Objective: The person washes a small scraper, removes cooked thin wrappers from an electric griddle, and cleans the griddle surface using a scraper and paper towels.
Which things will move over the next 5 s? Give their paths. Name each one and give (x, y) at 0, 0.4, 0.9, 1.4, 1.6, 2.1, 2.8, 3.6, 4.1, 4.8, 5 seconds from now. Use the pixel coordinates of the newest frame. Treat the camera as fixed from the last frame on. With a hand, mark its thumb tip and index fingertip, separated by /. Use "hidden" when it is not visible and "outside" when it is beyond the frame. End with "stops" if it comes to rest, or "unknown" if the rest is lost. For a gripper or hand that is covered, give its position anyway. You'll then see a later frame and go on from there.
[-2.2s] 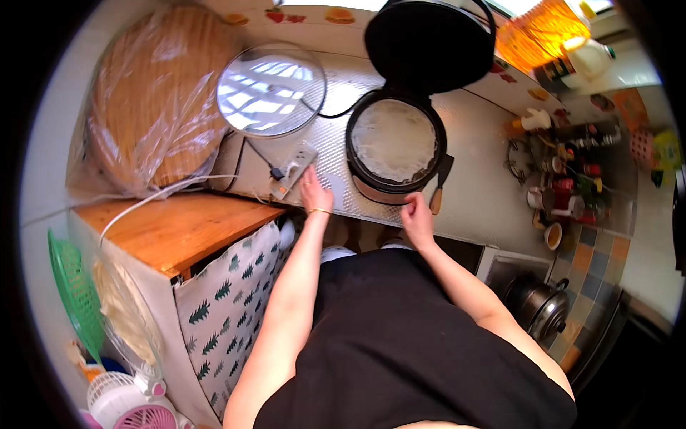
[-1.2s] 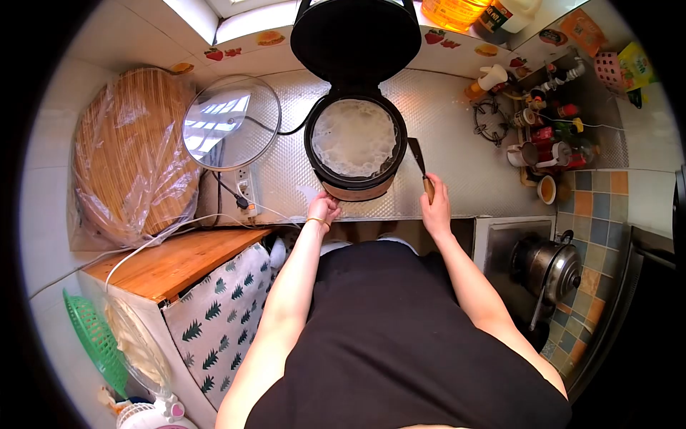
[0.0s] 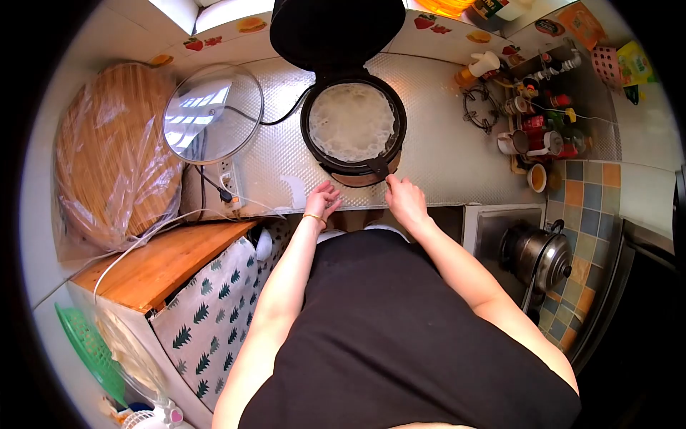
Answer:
small black scraper with wooden handle: (383, 174) (383, 171) (391, 163) (399, 152) (401, 151) (405, 147) (402, 147) (386, 160) (359, 170) (335, 161) (350, 174)
left hand: (331, 200)/(328, 181) (326, 193)/(321, 176) (321, 189)/(316, 172) (334, 182)/(330, 164) (336, 181)/(332, 163) (343, 177)/(340, 162) (345, 177)/(344, 163) (338, 181)/(338, 167) (329, 186)/(329, 171) (315, 187)/(317, 173) (321, 179)/(322, 167)
right hand: (391, 190)/(391, 180) (390, 193)/(390, 182) (398, 179)/(400, 171) (407, 168)/(407, 159) (409, 168)/(409, 159) (413, 163)/(412, 153) (413, 164)/(410, 153) (400, 176)/(396, 165) (370, 187)/(367, 176) (341, 177)/(343, 167) (359, 193)/(361, 184)

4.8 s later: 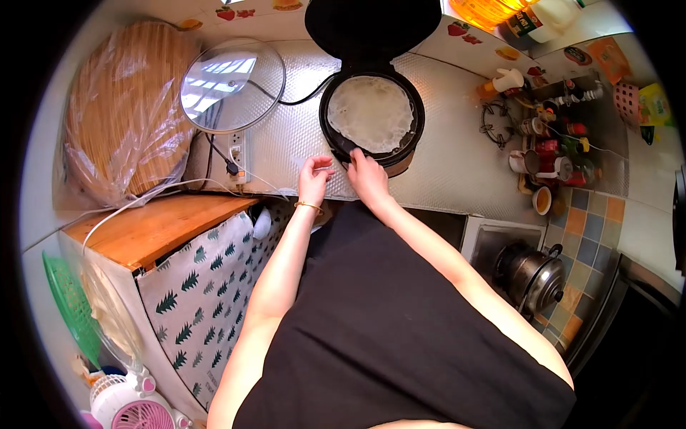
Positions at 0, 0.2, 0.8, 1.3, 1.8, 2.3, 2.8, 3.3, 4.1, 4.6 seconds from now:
small black scraper with wooden handle: (349, 149) (362, 165) (396, 166) (395, 150) (380, 143) (397, 142) (408, 141) (401, 137) (389, 126) (399, 126)
thin round cooked wrapper: (370, 113) (370, 113) (370, 113) (374, 106) (376, 101) (381, 94) (386, 89) (387, 87) (392, 79) (393, 64)
left hand: (325, 172)/(328, 159) (332, 165)/(335, 154) (345, 153)/(348, 143) (370, 138)/(370, 134) (366, 120)/(364, 116) (372, 109)/(369, 106) (373, 97)/(375, 89) (367, 85)/(372, 78) (375, 71)/(380, 66) (380, 55)/(385, 50)
right hand: (352, 166)/(356, 157) (367, 185)/(371, 176) (400, 182)/(403, 174) (400, 169)/(403, 161) (382, 153)/(384, 148) (399, 153)/(400, 148) (412, 148)/(422, 149) (403, 142)/(411, 145) (383, 132)/(393, 135) (397, 129)/(407, 132)

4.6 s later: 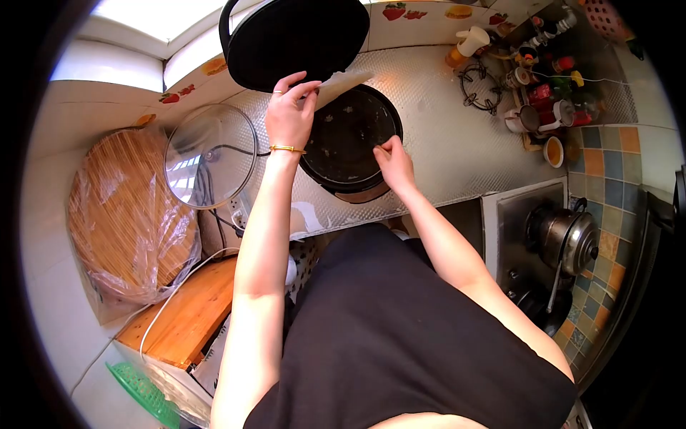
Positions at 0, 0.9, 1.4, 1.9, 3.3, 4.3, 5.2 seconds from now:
small black scraper with wooden handle: (374, 143) (386, 157) (396, 156) hidden hidden hidden hidden
thin round cooked wrapper: (338, 88) (409, 107) (540, 152) (525, 229) (491, 411) (500, 401) (513, 390)
left hand: (315, 91)/(318, 83) (365, 86)/(369, 76) (494, 125)/(498, 114) (528, 213)/(536, 202) (504, 395)/(506, 393) (511, 386)/(514, 383) (509, 376)/(511, 371)
right hand: (373, 146)/(384, 145) (402, 172)/(410, 167) (439, 163)/(433, 145) (499, 233)/(497, 221) (476, 417)/(475, 415) (487, 407)/(490, 409) (511, 396)/(517, 395)

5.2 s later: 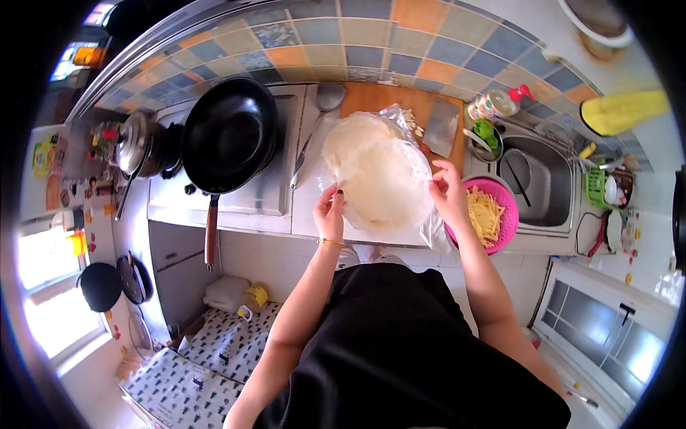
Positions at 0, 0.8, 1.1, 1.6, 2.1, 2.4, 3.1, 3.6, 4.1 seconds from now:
thin round cooked wrapper: (384, 184) (328, 113) (325, 114) (321, 125) (321, 125) (321, 125) (321, 125) hidden hidden
left hand: (339, 193)/(337, 184) (305, 130)/(297, 123) (308, 148)/(295, 141) (286, 221)/(273, 199) (226, 309)/(209, 293) (187, 330)/(175, 318) (150, 331)/(145, 327) (123, 300)/(122, 298) (131, 302)/(129, 300)
right hand: (430, 183)/(436, 165) (356, 92)/(360, 84) (365, 101)/(371, 90) (336, 175)/(339, 162) (226, 274)/(224, 263) (176, 300)/(175, 292) (137, 283)/(134, 278) (128, 261)/(121, 258) (123, 269)/(121, 267)

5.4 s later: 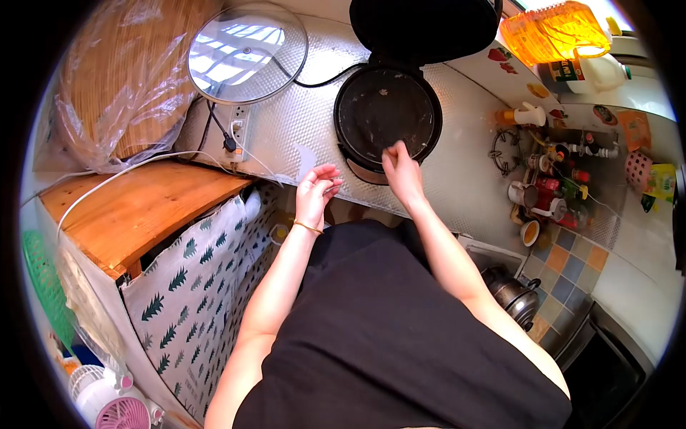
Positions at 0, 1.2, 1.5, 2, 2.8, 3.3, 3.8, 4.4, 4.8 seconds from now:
small black scraper with wooden handle: (387, 148) (415, 131) (421, 102) (436, 142) (430, 153) (416, 174) (440, 134) (381, 154) (441, 147)
left hand: (329, 181)/(332, 168) (333, 173)/(336, 159) (331, 174)/(333, 161) (335, 174)/(338, 160) (348, 174)/(351, 161) unknown
right hand: (386, 155)/(393, 153) (416, 139)/(423, 138) (421, 107)/(428, 106) (441, 147)/(447, 151) (436, 161)/(443, 164) (424, 183)/(432, 184) (450, 145)/(452, 143) (390, 170)/(392, 170) (457, 149)/(456, 144)

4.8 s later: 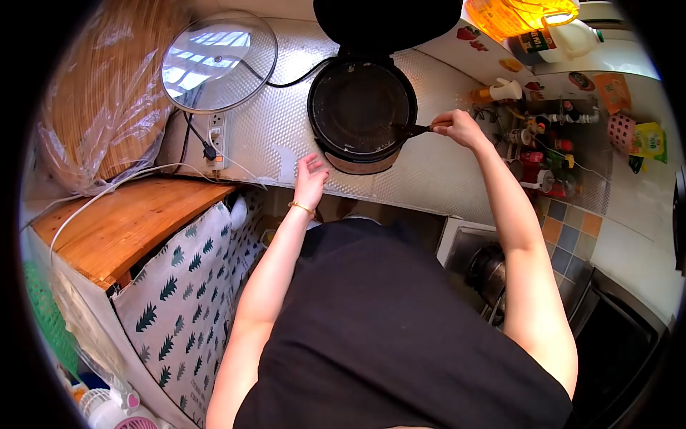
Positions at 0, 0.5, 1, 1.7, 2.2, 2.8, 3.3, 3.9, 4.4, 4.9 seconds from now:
small black scraper with wooden handle: (418, 130) (405, 142) (382, 134) (356, 66) (327, 141) (337, 119) (372, 127) (375, 143) (396, 86) (397, 146)
left hand: (324, 172)/(316, 155) (325, 173)/(315, 156) (327, 177)/(318, 158) (316, 168)/(310, 151) (311, 166)/(307, 149) (312, 172)/(308, 154) (317, 177)/(314, 157) (326, 177)/(322, 156) (326, 176)/(322, 154) (335, 172)/(333, 151)
right hand: (435, 130)/(433, 126) (419, 143)/(420, 140) (392, 132)/(397, 126) (367, 60)/(366, 64) (339, 152)/(339, 146) (351, 127)/(343, 117) (395, 141)/(380, 128) (394, 166)/(384, 152) (409, 100)/(399, 89) (408, 156)/(409, 149)

